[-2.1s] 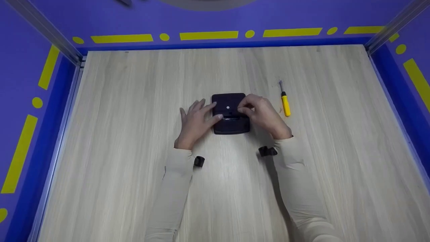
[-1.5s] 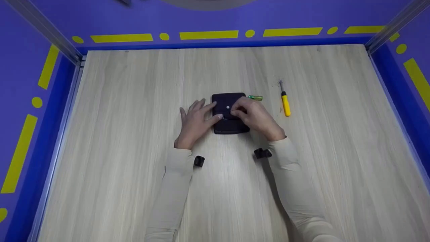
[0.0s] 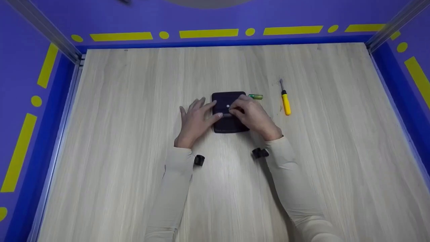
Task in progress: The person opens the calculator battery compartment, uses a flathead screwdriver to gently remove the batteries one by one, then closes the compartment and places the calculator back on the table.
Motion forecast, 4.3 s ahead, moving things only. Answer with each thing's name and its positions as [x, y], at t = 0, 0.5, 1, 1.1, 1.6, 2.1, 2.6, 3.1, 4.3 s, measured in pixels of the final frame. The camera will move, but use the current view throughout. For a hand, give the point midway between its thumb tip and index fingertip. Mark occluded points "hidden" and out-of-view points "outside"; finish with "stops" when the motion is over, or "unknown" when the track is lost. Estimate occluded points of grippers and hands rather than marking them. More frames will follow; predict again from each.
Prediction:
right hand: [233, 114] [233, 114] [233, 112] [233, 112] [234, 112] [234, 111] [234, 112] [234, 112] [249, 105]

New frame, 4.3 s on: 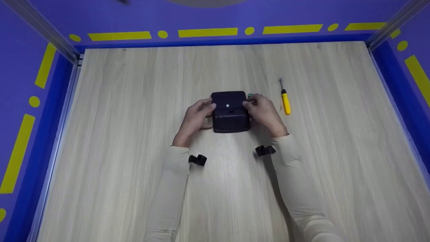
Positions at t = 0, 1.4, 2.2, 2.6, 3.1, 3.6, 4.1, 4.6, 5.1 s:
black desktop calculator: [230, 112] [231, 104] [230, 103] [230, 103] [231, 96] [230, 95] [228, 94] [226, 94] [225, 97]
left hand: [215, 105] [215, 111] [214, 111] [215, 107] [214, 101] [211, 96] [210, 95] [209, 95] [209, 98]
right hand: [248, 104] [252, 103] [251, 105] [251, 104] [252, 99] [251, 93] [248, 90] [246, 92] [246, 94]

